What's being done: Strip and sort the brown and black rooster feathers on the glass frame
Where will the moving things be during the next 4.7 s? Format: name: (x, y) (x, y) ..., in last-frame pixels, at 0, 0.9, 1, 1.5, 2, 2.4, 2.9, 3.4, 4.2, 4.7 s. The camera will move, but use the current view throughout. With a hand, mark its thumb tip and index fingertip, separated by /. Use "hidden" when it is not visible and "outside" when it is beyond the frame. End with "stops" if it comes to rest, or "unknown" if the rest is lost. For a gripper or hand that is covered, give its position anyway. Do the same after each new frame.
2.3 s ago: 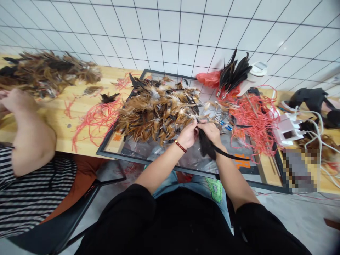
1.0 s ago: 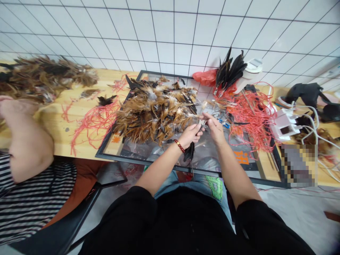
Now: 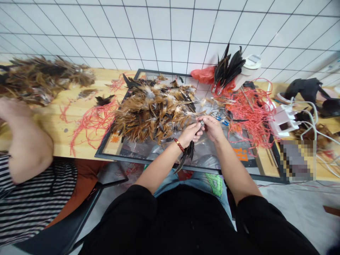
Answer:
bunch of black feathers: (191, 144) (190, 145) (190, 145) (190, 144) (187, 142) (184, 140) (186, 140) stops
left hand: (203, 122)/(202, 130) (201, 122)/(201, 128) (202, 123)/(201, 128) (203, 122)/(201, 130) (195, 117)/(195, 123) (189, 116)/(189, 120) (192, 118)/(193, 122) stops
right hand: (202, 118)/(199, 120) (202, 124)/(199, 122) (201, 123)/(200, 122) (207, 117)/(204, 114) (202, 130)/(200, 126) (201, 128)/(199, 127) (238, 118)/(235, 116) unknown

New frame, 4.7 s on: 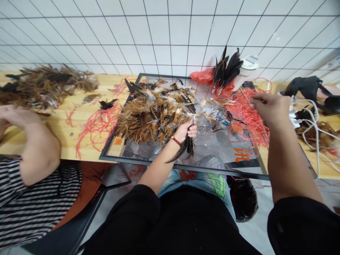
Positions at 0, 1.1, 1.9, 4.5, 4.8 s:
bunch of black feathers: (188, 142) (189, 142) (191, 143) hidden (195, 141)
piece of red string: (252, 101) (200, 124) (203, 125) (201, 130) (208, 129)
left hand: (193, 120)/(194, 124) (195, 119)/(193, 124) (201, 122)/(202, 124) unknown
right hand: (252, 101)/(252, 96) (203, 125)/(201, 117) (205, 126)/(203, 127) (201, 133)/(203, 136) (207, 126)/(207, 130)

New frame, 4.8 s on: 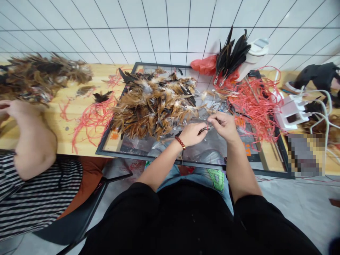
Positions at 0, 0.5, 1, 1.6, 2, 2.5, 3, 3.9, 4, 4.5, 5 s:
bunch of black feathers: (194, 136) (190, 134) (191, 133) (209, 114) (206, 106) (207, 112) (202, 110) stops
piece of red string: (208, 123) (201, 117) (202, 117) hidden hidden hidden hidden hidden hidden hidden hidden
left hand: (206, 131)/(205, 134) (198, 112)/(200, 119) (200, 112)/(199, 117) (208, 121)/(211, 121) (205, 118)/(204, 121) (206, 127)/(204, 131) (202, 118)/(202, 124) (203, 117)/(201, 123) (203, 117)/(200, 122) (199, 113)/(198, 117) (202, 116)/(200, 122)
right hand: (207, 120)/(207, 124) (204, 120)/(201, 114) (205, 118)/(205, 122) (224, 118)/(221, 120) (205, 119)/(207, 122) (202, 121)/(204, 121) (202, 122)/(202, 122) (203, 118)/(204, 122) (204, 117)/(204, 119) (200, 126)/(198, 118) (202, 119)/(201, 120)

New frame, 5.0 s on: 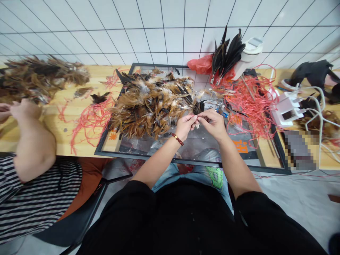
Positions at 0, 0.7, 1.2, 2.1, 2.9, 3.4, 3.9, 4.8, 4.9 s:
bunch of black feathers: (198, 109) (197, 108) (199, 106) (183, 104) (185, 102) (189, 104) (189, 101) (179, 104) (179, 103)
left hand: (199, 115)/(197, 121) (196, 116)/(194, 114) (198, 115)/(196, 120) (196, 110)/(195, 115) (201, 115)/(198, 121) (200, 118)/(199, 123) (200, 118)/(198, 121) (200, 114)/(197, 118) (199, 114)/(196, 117)
right hand: (199, 118)/(198, 118) (206, 111)/(205, 114) (207, 111)/(206, 114) (199, 120)/(197, 122) (202, 115)/(202, 118) (203, 112)/(204, 113) (203, 117)/(205, 114) (203, 114)/(204, 117) (204, 112)/(206, 116)

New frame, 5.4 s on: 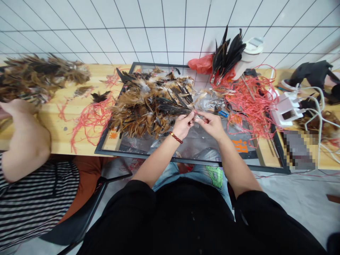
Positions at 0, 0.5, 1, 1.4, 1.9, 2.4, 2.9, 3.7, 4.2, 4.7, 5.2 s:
bunch of black feathers: (177, 105) (188, 100) (180, 113) (175, 116) (173, 121) (174, 125) (174, 126) (186, 125) (185, 122) (189, 120) (181, 122)
piece of red string: (195, 113) (208, 114) (207, 117) (204, 116) (203, 112) (204, 113) hidden hidden hidden hidden hidden
left hand: (197, 110)/(195, 115) (205, 124)/(209, 121) (202, 122)/(207, 116) (195, 118)/(199, 113) (195, 117)/(195, 115) (200, 119)/(195, 118) (199, 119)/(196, 119) (199, 118)/(199, 122) (193, 113)/(193, 114) unknown
right hand: (195, 119)/(195, 116) (207, 112)/(209, 119) (203, 119)/(208, 125) (206, 117)/(207, 120) (204, 113)/(204, 116) (205, 109)/(203, 113) (199, 114)/(201, 116) (198, 122)/(197, 126) (203, 119)/(206, 124) (200, 115)/(201, 121) (226, 100)/(218, 109)

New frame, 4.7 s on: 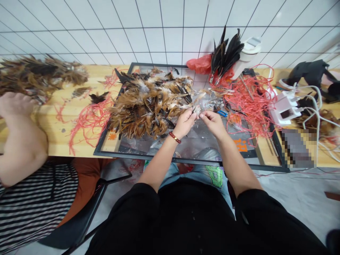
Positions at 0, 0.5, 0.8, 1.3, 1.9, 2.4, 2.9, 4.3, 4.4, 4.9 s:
bunch of black feathers: (189, 120) (180, 122) (182, 123) (183, 121) (190, 122) (192, 123) (189, 120) (191, 119) (192, 120) (197, 125)
right hand: (199, 115)/(200, 121) (225, 100)/(218, 109) (215, 106)/(212, 109) (198, 118)/(199, 121) (204, 114)/(201, 112) (206, 111)/(204, 112) (203, 111)/(203, 116) (200, 120)/(203, 123) (198, 121)/(200, 125) (204, 119)/(206, 122)

